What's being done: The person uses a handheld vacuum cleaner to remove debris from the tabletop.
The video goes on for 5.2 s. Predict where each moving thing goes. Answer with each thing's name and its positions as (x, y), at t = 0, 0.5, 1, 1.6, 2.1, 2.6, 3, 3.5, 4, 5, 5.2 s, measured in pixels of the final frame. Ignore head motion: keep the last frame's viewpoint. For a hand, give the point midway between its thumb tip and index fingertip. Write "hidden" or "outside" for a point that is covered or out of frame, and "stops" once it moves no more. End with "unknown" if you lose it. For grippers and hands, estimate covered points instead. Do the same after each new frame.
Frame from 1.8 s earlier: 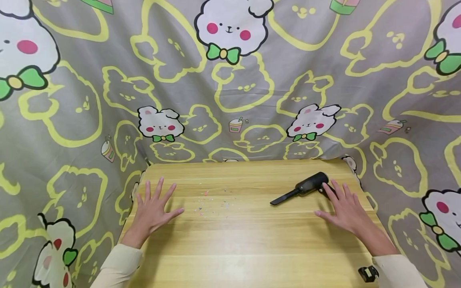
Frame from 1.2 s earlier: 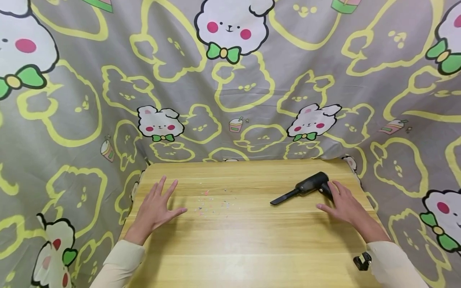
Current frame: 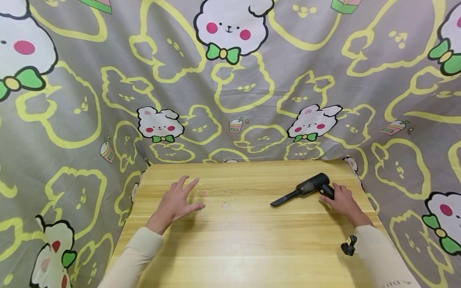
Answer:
black handheld vacuum cleaner: (310, 186) (310, 186) (309, 185) (309, 185) (308, 186) (307, 186) (306, 187) (304, 186) (300, 186) (293, 188) (292, 188)
left hand: (201, 194) (213, 195) (222, 193) (229, 194) (232, 195) (238, 193) (243, 194) (248, 194) (253, 194) (261, 197) (261, 198)
right hand: (330, 191) (328, 191) (328, 192) (328, 192) (329, 194) (327, 196) (325, 199) (322, 199) (317, 198) (307, 202) (306, 204)

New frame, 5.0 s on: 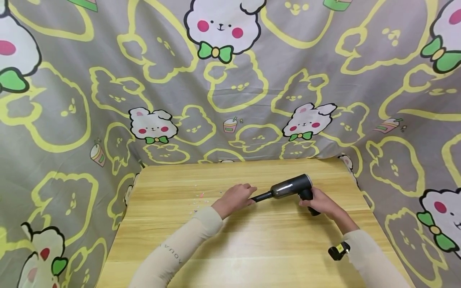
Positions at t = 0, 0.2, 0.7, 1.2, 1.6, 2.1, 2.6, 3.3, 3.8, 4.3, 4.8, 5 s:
black handheld vacuum cleaner: (288, 188) (288, 188) (288, 190) (287, 192) (287, 194) (285, 197) (284, 201) (287, 202) (289, 203) (291, 204) (295, 206) (296, 207)
left hand: (257, 197) (256, 198) (255, 202) (253, 203) (253, 203) (252, 203) (251, 209) (252, 208) (254, 207) (255, 207) stops
right hand: (302, 201) (302, 203) (302, 208) (301, 211) (298, 208) (294, 212) (293, 217) (295, 218) (297, 220) (299, 222) (302, 223) (303, 225)

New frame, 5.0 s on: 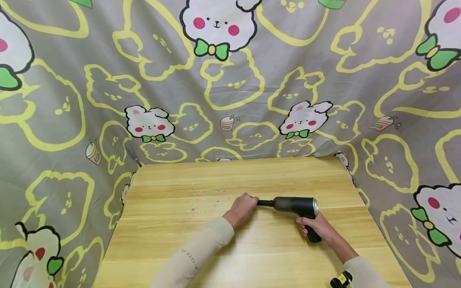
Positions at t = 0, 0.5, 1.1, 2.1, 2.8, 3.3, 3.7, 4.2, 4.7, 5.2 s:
black handheld vacuum cleaner: (292, 205) (295, 207) (292, 208) (284, 208) (277, 211) (274, 212) (270, 213) (265, 214) (260, 215) (259, 214)
left hand: (255, 204) (258, 205) (256, 206) (248, 206) (242, 211) (237, 213) (234, 215) (228, 217) (224, 216) (224, 213)
right hand: (300, 222) (301, 223) (298, 224) (290, 224) (284, 227) (280, 227) (276, 228) (271, 230) (266, 230) (265, 230)

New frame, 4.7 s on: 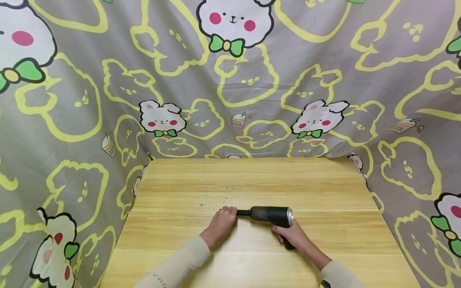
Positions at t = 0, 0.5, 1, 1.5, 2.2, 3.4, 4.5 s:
black handheld vacuum cleaner: (269, 214) (268, 214) (274, 214) (280, 215) (285, 214) (275, 210) (273, 209)
left hand: (233, 214) (232, 211) (239, 210) (244, 210) (249, 207) (240, 205) (238, 204)
right hand: (275, 230) (274, 229) (280, 232) (286, 232) (290, 231) (279, 228) (277, 227)

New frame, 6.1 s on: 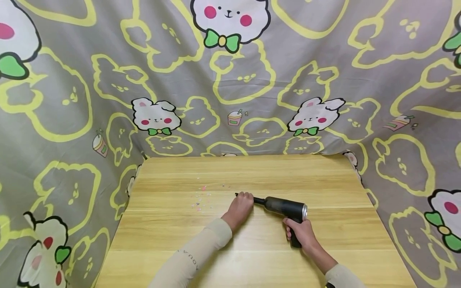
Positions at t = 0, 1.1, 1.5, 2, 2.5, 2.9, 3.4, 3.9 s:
black handheld vacuum cleaner: (283, 207) (273, 204) (272, 203) (274, 201) (273, 199) (269, 198) stops
left hand: (247, 200) (239, 198) (238, 198) (241, 194) (240, 192) (236, 191) stops
right hand: (286, 225) (275, 221) (274, 221) (276, 218) (274, 216) (271, 215) (269, 213) (267, 211)

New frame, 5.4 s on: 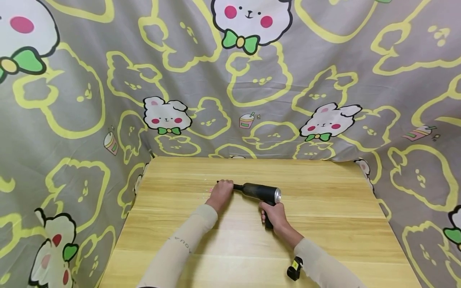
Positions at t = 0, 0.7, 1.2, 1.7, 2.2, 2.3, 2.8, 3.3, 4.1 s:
black handheld vacuum cleaner: (259, 192) (251, 191) (247, 190) (244, 189) (242, 187) (242, 187) (234, 185) (229, 184) (243, 184)
left hand: (228, 187) (222, 187) (218, 187) (215, 187) (213, 185) (212, 185) (206, 185) (201, 183) (214, 179)
right hand: (261, 208) (254, 206) (250, 205) (248, 204) (245, 202) (244, 202) (237, 200) (233, 199) (245, 197)

